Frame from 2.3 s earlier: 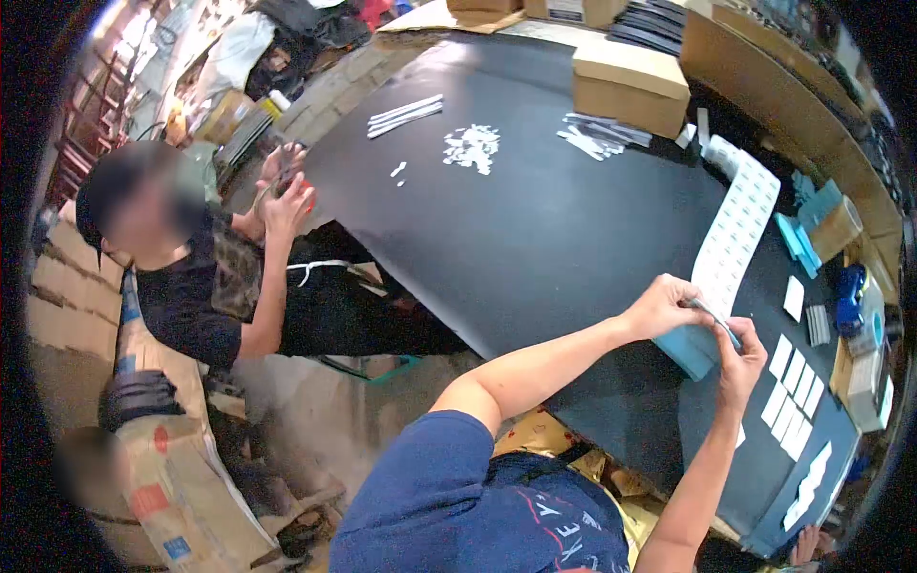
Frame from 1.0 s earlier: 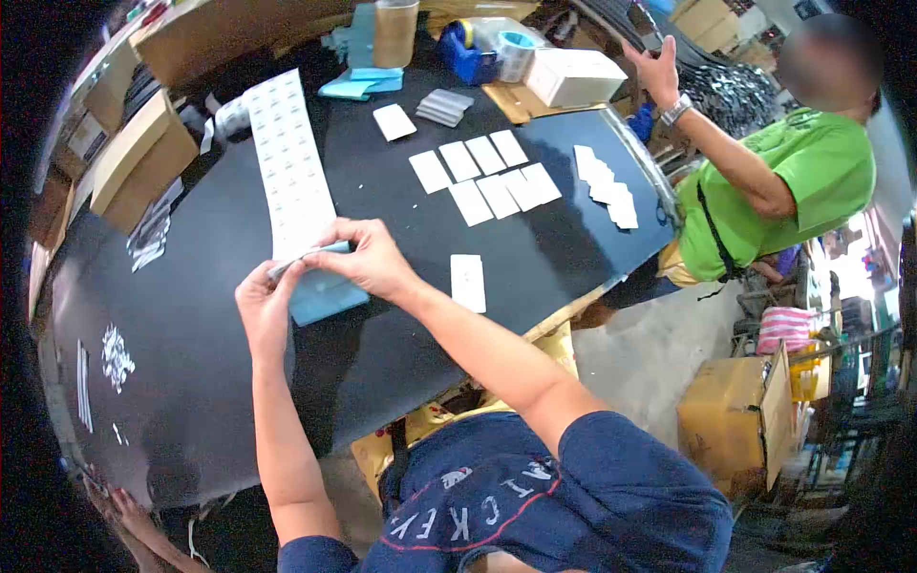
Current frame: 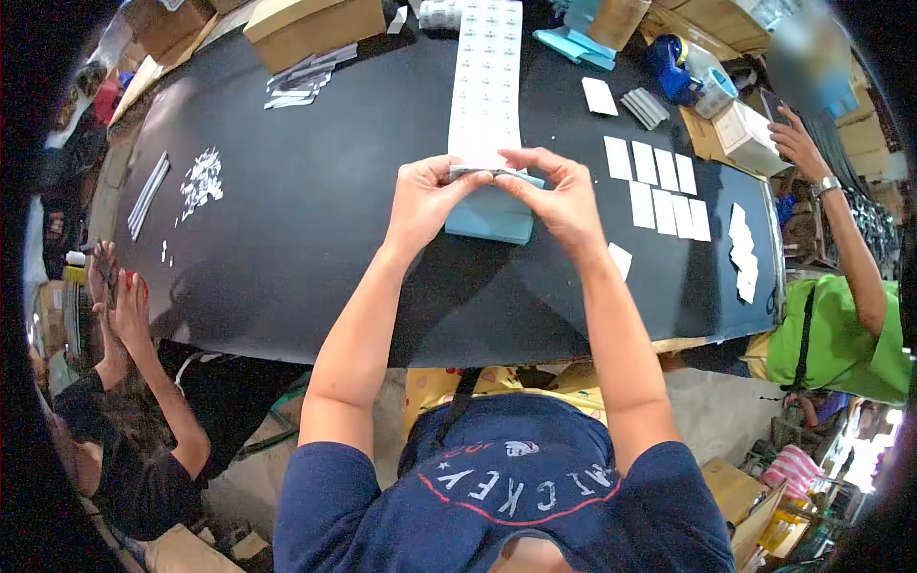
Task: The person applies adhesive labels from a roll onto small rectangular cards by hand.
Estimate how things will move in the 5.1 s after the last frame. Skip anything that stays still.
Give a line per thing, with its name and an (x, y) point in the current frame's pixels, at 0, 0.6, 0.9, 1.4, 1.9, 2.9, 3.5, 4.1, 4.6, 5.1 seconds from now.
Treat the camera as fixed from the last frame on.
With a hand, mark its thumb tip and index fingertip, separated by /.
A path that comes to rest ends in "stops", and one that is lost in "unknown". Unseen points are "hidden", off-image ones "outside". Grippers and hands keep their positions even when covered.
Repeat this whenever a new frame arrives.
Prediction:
long strip of white labels on blue backing: (484, 107) (477, 109) (476, 112) (472, 116) (473, 120) (486, 117) (493, 120) (494, 119) (495, 118) (506, 130)
small white rectangular card: (642, 205) (642, 205) (642, 205) (642, 205) (642, 205) (642, 205) (642, 205) (645, 209) (613, 269) (617, 269)
small barcode sticker: hidden hidden hidden (481, 178) (498, 183) (618, 196) (644, 206) (645, 210) (632, 237) (616, 267)
left hand: (484, 176)/(483, 169) (486, 176)/(486, 171) (494, 191)/(498, 171) (490, 191)/(493, 167) (491, 207)/(489, 164) (485, 208)/(486, 162) (480, 206)/(479, 160) (482, 205)/(481, 157) (482, 202)/(479, 155) (485, 196)/(478, 148)
right hand: (500, 183)/(501, 159) (511, 183)/(498, 177) (517, 180)/(504, 174) (510, 185)/(497, 179) (518, 189)/(503, 183) (627, 195)/(623, 188) (647, 205)/(646, 200) (648, 203)/(647, 199) (615, 271)/(618, 259) (618, 275)/(636, 232)

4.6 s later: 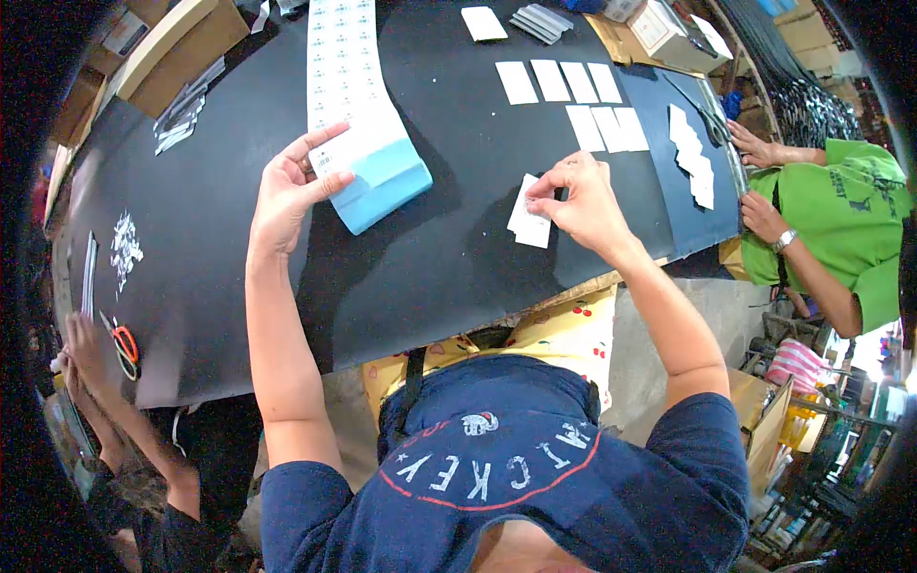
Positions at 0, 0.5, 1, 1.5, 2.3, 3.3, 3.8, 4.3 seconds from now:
long strip of white labels on blue backing: (347, 83) (363, 91) (358, 92) (351, 84) (337, 87) (336, 89) (328, 84) (325, 78)
small barcode sticker: (548, 164) (535, 202) hidden hidden hidden hidden hidden hidden
small barcode sticker: (324, 159) (333, 154) (329, 150) (346, 154) hidden hidden (337, 149) (349, 154)
left hand: (354, 178)/(344, 128) (356, 170)/(341, 121) (353, 166)/(339, 125) (362, 166)/(359, 136) (355, 166)/(358, 142) (352, 157)/(352, 144) (362, 171)/(360, 130) (367, 178)/(363, 124)
right hand: (535, 207)/(536, 194) (540, 211)/(547, 159) (530, 268)/(519, 197) (469, 218)/(457, 150) (355, 165)/(350, 154) (355, 159)/(350, 152) (367, 154)/(347, 148) (381, 167)/(353, 156)

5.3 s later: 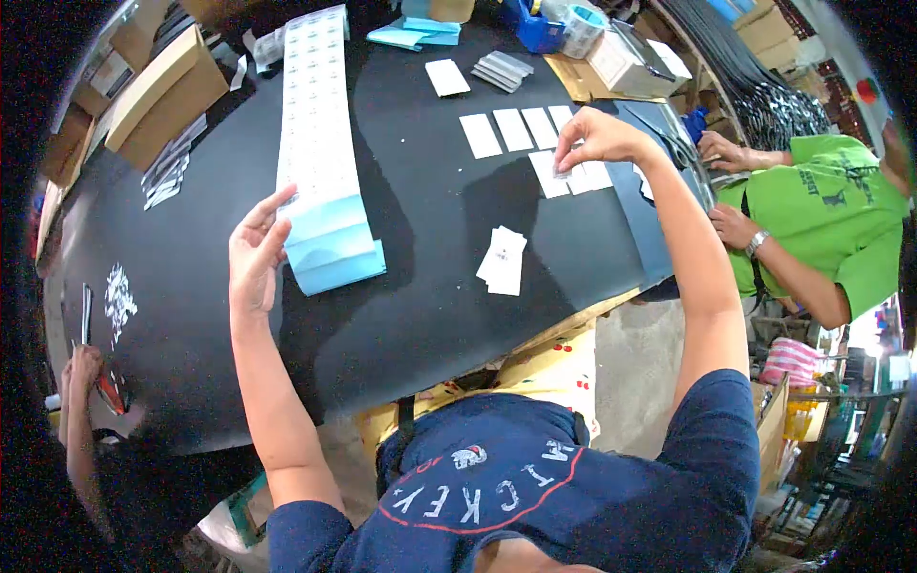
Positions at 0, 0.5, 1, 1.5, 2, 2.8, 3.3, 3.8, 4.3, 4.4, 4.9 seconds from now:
long strip of white labels on blue backing: (317, 148) (322, 142) (323, 142) (326, 148) (330, 133) (328, 141) (326, 150) (302, 132) (331, 137) (329, 143) (321, 146)
small white rectangular card: (549, 173) (549, 173) (549, 173) (522, 237) (507, 256) stops
small barcode sticker: (557, 172) (554, 173) (551, 171) (522, 235) hidden hidden hidden hidden (495, 256) hidden hidden
left hand: (291, 220)/(291, 191) (297, 219)/(291, 190) (301, 222)/(294, 193) (300, 220)/(296, 199) (303, 220)/(299, 200) (290, 208)/(286, 194) (291, 204)/(287, 197) (287, 207)/(279, 193) (315, 223)/(296, 186) (319, 227)/(301, 183) (342, 238)/(324, 181)
right hand: (564, 169)/(558, 162) (556, 172)/(549, 166) (552, 174)/(547, 167) (525, 239)/(523, 230) (501, 259)/(506, 252) (515, 252)/(521, 214) (523, 297)/(503, 239) (514, 304)/(496, 256) (486, 269)/(477, 210) (450, 250)/(441, 196) (362, 221)/(356, 182)

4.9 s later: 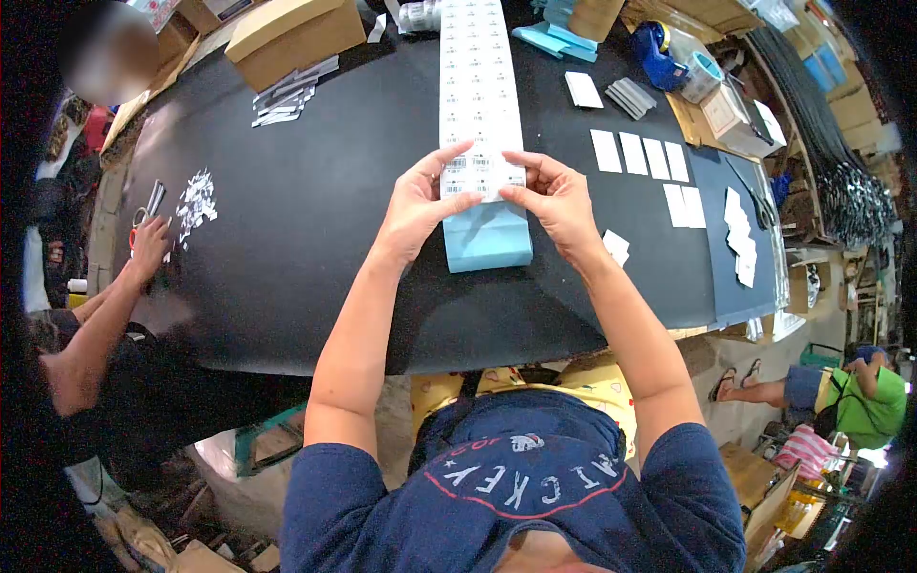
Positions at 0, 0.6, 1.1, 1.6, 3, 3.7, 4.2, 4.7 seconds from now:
long strip of white labels on blue backing: (480, 115) (470, 112) (472, 115) (473, 113) (467, 118) stops
small barcode sticker: (510, 180) (505, 179) (503, 181) (501, 177) (500, 184) (506, 199) (534, 195) (610, 152)
left hand: (480, 202)/(471, 147) (484, 199)/(478, 151) (475, 193)/(474, 171) (473, 189)/(471, 170) (483, 201)/(483, 171) (484, 214)/(484, 171) (482, 209)/(477, 174) (475, 215)/(472, 175)
right hand: (502, 193)/(503, 157) (501, 194)/(500, 167) (499, 193)/(500, 174) (495, 187)/(495, 178) (518, 196)/(507, 184) (528, 217)/(512, 200) (560, 201)/(547, 192) (608, 148)/(605, 144)

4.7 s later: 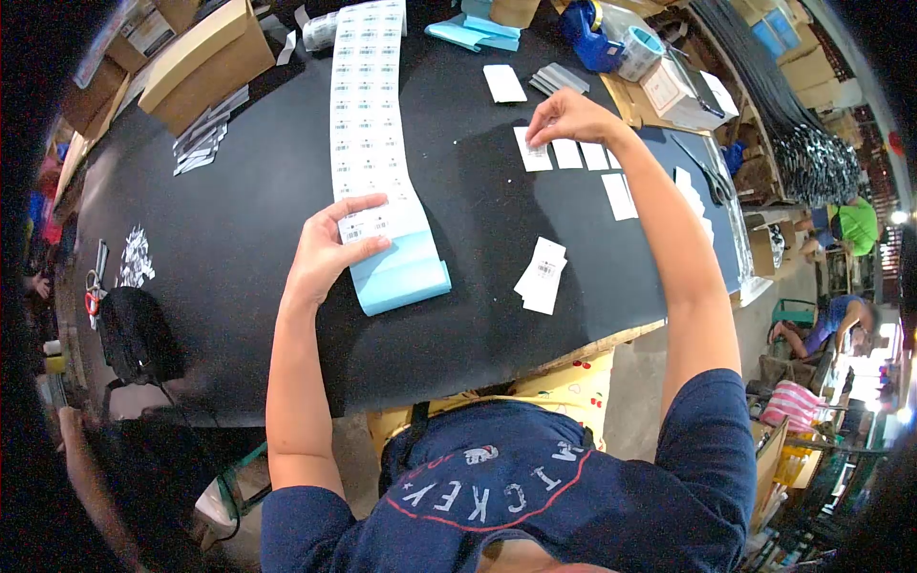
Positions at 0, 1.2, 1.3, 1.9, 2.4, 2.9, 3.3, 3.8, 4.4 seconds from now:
small white rectangular card: (533, 149) (558, 206) (556, 250) (543, 266) (545, 274) stops
small barcode sticker: (537, 149) (557, 202) (556, 210) (546, 258) (545, 262) (545, 262) (545, 262) hidden hidden
small barcode sticker: (380, 223) (375, 221) (374, 220) (373, 216) (371, 213) (373, 213) (377, 203) (392, 215) hidden
left hand: (389, 247)/(383, 202) (385, 244)/(376, 193) (388, 237)/(375, 190) (380, 236)/(370, 186) (379, 233)/(371, 189) (382, 233)/(371, 191) (381, 223)/(363, 176) (385, 229)/(381, 192) (373, 212)/(375, 199)
right hand: (535, 144)/(532, 140) (556, 199)/(555, 189) (559, 244)/(559, 238) (549, 264)/(552, 231) (551, 298)/(543, 246) unknown

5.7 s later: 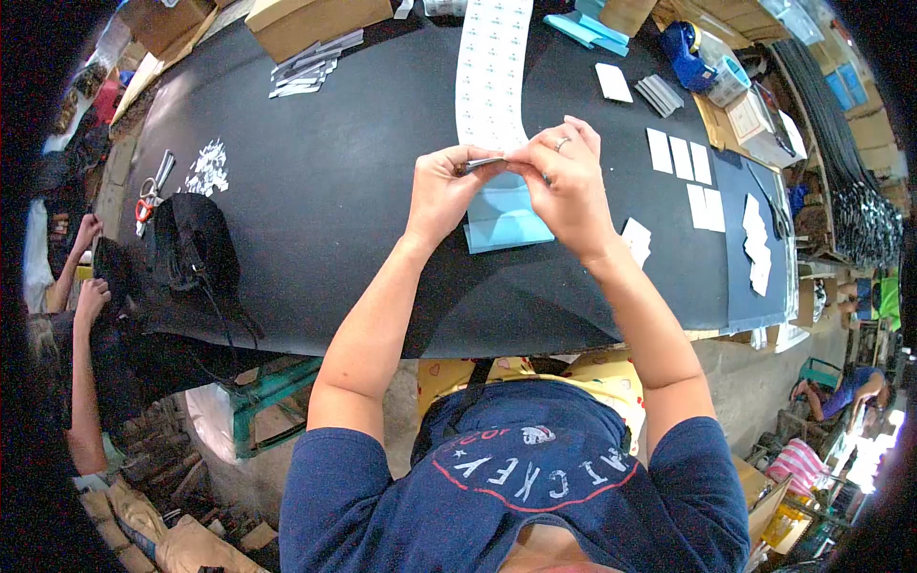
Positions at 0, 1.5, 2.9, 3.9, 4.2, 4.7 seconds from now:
small barcode sticker: hidden (511, 169) (510, 173) (520, 182) (520, 192) (525, 205)
left hand: (501, 165)/(500, 155) (511, 192)/(516, 159) (503, 169)/(516, 156) (512, 202)/(517, 159) stops
right hand: (517, 170)/(513, 162) (535, 186)/(520, 170) (522, 181)/(521, 176) (539, 187)/(525, 180) (541, 196)/(527, 193) (551, 223)/(531, 208)

